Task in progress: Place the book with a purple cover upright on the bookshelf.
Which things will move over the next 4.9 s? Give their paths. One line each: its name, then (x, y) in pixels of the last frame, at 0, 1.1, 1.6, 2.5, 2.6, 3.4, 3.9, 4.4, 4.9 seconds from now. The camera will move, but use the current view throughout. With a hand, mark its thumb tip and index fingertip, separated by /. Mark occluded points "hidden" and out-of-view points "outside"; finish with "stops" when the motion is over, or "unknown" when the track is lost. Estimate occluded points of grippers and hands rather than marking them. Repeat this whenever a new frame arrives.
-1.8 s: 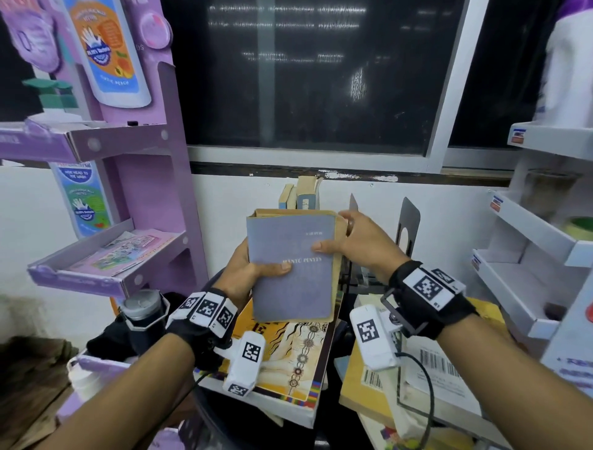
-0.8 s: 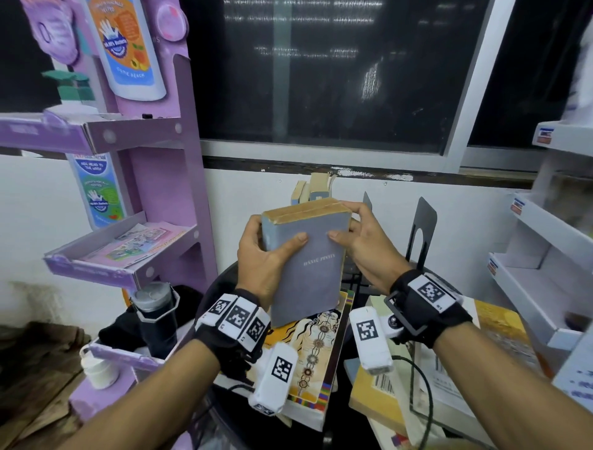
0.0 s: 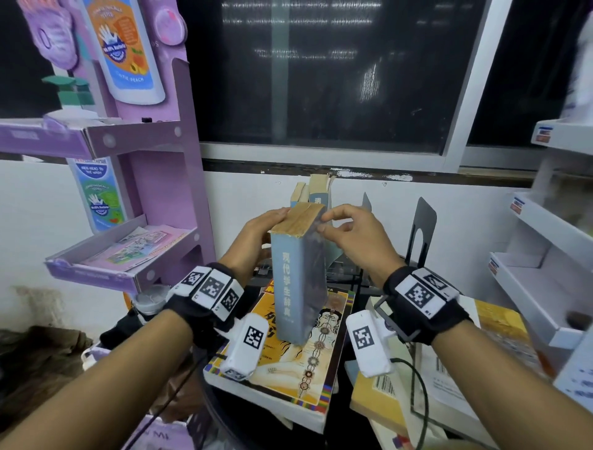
thick purple book with blue spine: (299, 275) (311, 282) (322, 282) (327, 279) (332, 273) (359, 249) (351, 245) (347, 242) (341, 249)
left hand: (285, 208)/(301, 211) (299, 208)/(290, 214) (310, 207)/(300, 213) (322, 203)/(319, 211) (322, 194)/(335, 209) (326, 187)/(314, 178) (330, 200)/(323, 188) stops
right hand: (316, 222)/(320, 219) (297, 260)/(297, 223) (309, 252)/(312, 231) (329, 246)/(336, 230) (337, 240)/(344, 223) (363, 217)/(373, 211) (349, 214)/(359, 208) (343, 213)/(353, 208) (330, 215)/(345, 211)

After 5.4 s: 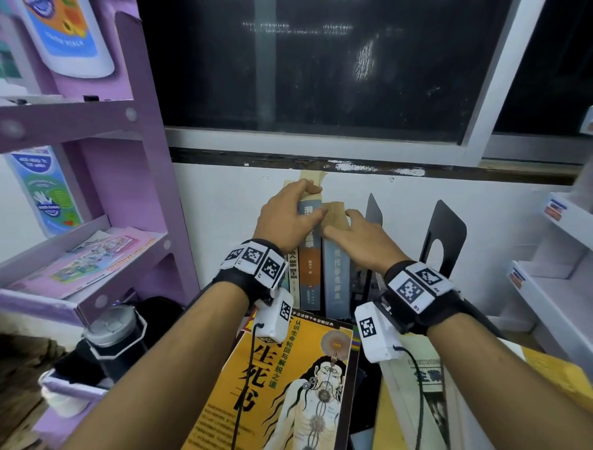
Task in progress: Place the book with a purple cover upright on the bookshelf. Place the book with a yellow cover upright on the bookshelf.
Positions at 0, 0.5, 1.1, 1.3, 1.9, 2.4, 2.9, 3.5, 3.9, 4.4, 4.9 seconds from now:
white and yellow book with painting cover: (528, 380) (528, 380) (528, 380) (528, 380) (528, 380) (528, 380) (528, 380) (528, 380) outside outside outside
left hand: (325, 205)/(319, 190) (326, 206)/(320, 192) (325, 205)/(320, 191) (324, 205)/(320, 191) (325, 206)/(320, 189) (328, 217)/(320, 194) (357, 248)/(350, 218) (483, 334)/(446, 307) (494, 373)/(459, 339) (533, 397)/(469, 362) (497, 354)/(470, 309)
right hand: (322, 227)/(342, 213) (316, 262)/(341, 209) (317, 256)/(342, 206) (316, 257)/(340, 206) (315, 258)/(344, 205) (335, 263)/(355, 214) (399, 292)/(406, 249) (529, 357)/(525, 316) (538, 387)/(533, 356) (539, 389)/(538, 371) (545, 357)/(542, 332)

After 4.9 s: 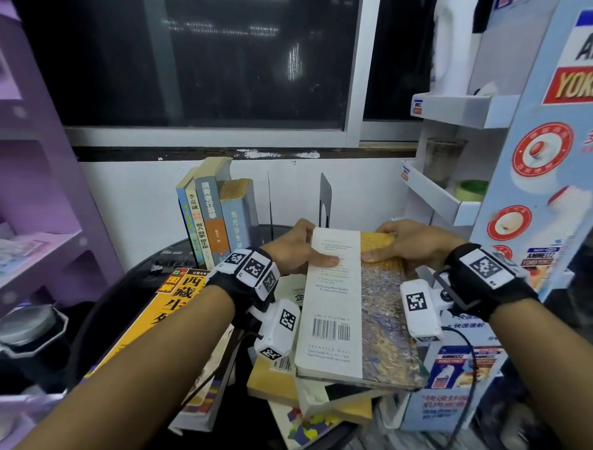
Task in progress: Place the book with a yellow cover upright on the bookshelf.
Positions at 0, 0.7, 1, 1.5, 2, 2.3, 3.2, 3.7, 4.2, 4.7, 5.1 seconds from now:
white and yellow book with painting cover: (359, 308) (307, 253) (299, 254) (281, 200) (278, 150) (275, 138) (260, 185) (258, 202) (257, 214) stops
left hand: (335, 264)/(323, 240) (281, 227)/(279, 180) (271, 217)/(272, 175) (227, 174)/(215, 155) (235, 181)/(214, 169) (234, 187)/(214, 167) (233, 188)/(215, 168) (237, 190)/(219, 170) (238, 191)/(222, 169) (231, 200)/(210, 169) (233, 203)/(216, 170)
right hand: (363, 260)/(370, 248) (323, 213)/(318, 186) (303, 212)/(303, 179) (286, 159)/(306, 135) (287, 107)/(308, 93) (280, 95)/(307, 82) (257, 146)/(276, 134) (244, 161)/(267, 154) (241, 181)/(264, 175) (244, 190)/(256, 170) (241, 189)/(253, 177)

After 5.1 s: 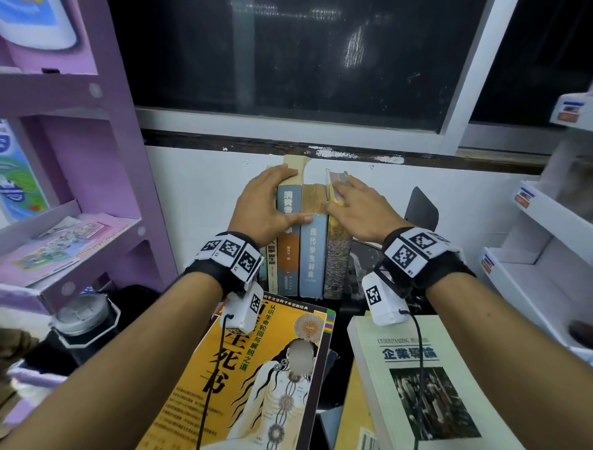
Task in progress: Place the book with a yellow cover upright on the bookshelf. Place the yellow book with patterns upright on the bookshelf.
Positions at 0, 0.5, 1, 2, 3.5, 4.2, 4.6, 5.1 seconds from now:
white and yellow book with painting cover: (338, 238) (340, 241) (337, 240) (346, 281) (371, 253) stops
yellow patterned book with seated figure: (248, 379) (248, 379) (248, 379) (248, 379) (244, 377) (231, 362) (250, 289) (273, 304)
left hand: (314, 218)/(296, 175) (312, 217)/(294, 172) (309, 213)/(290, 171) (259, 270)/(241, 232) (241, 327)/(240, 300) (200, 253)/(206, 250) (184, 193)/(184, 180) (224, 219)/(204, 219)
right hand: (325, 202)/(336, 187) (323, 202)/(323, 179) (321, 198)/(321, 177) (315, 263)/(334, 236) (286, 344)/(313, 296) (283, 301)/(292, 233) (291, 237)/(309, 162) (293, 240)/(341, 186)

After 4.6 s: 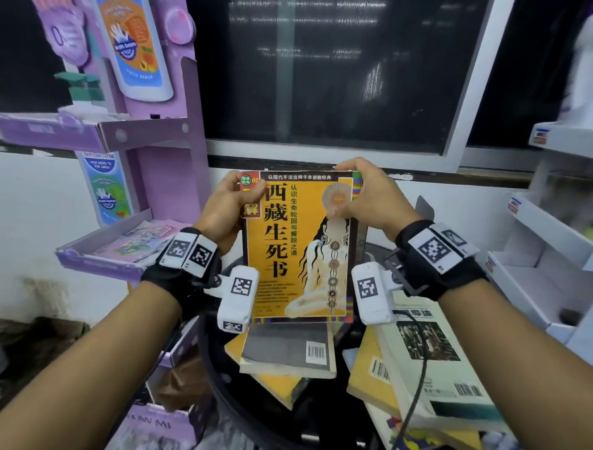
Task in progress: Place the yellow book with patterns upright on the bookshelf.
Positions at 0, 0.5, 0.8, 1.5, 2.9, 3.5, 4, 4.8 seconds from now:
yellow patterned book with seated figure: (299, 247) (313, 258) (311, 261) (329, 267) (374, 245) (425, 243) (422, 226) (388, 224)
left hand: (264, 186)/(262, 180) (286, 201)/(275, 201) (289, 203)/(276, 201) (273, 216)/(289, 216) (353, 169)/(351, 168) (391, 166)/(391, 163) (380, 189)/(376, 179) (372, 199)/(368, 189)
right hand: (326, 213)/(337, 169) (326, 219)/(358, 185) (308, 231)/(334, 201) (304, 236)/(302, 221) (383, 202)/(384, 170) (443, 184)/(449, 151) (436, 171)/(441, 162) (398, 185)/(399, 184)

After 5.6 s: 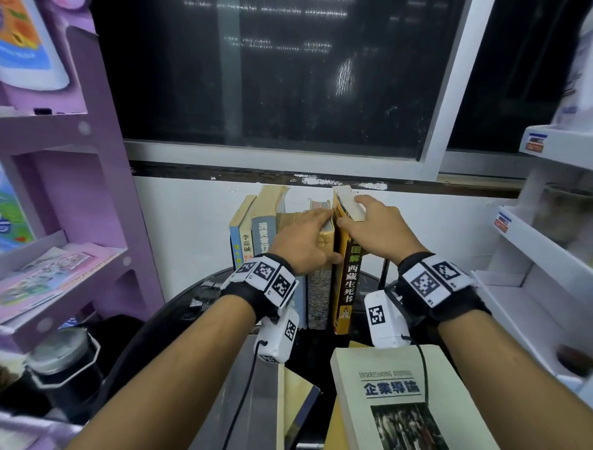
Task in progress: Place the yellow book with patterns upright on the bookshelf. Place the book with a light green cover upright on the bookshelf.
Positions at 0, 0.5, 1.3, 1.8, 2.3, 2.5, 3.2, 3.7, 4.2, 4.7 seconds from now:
yellow patterned book with seated figure: (347, 263) (341, 262) (339, 265) (347, 270) (358, 291) stops
light green book: (408, 413) (408, 413) (408, 413) (408, 413) (408, 413) (408, 413) (405, 418) (403, 417) (405, 387) (383, 329)
left hand: (343, 256)/(332, 206) (339, 259)/(329, 208) (338, 257)/(330, 211) (342, 260)/(330, 213) (344, 279)/(331, 229) (350, 297)/(336, 247) (373, 370)/(340, 339) (370, 371)/(354, 337) (374, 336)/(364, 304) (361, 274)/(357, 244)
right hand: (340, 217)/(350, 200) (328, 219)/(332, 208) (329, 215)/(345, 193) (339, 231)/(352, 201) (360, 269)/(369, 234) (377, 299)/(385, 267) (418, 377)/(436, 352) (428, 405)/(438, 363) (441, 369)/(458, 315) (441, 302)/(481, 254)

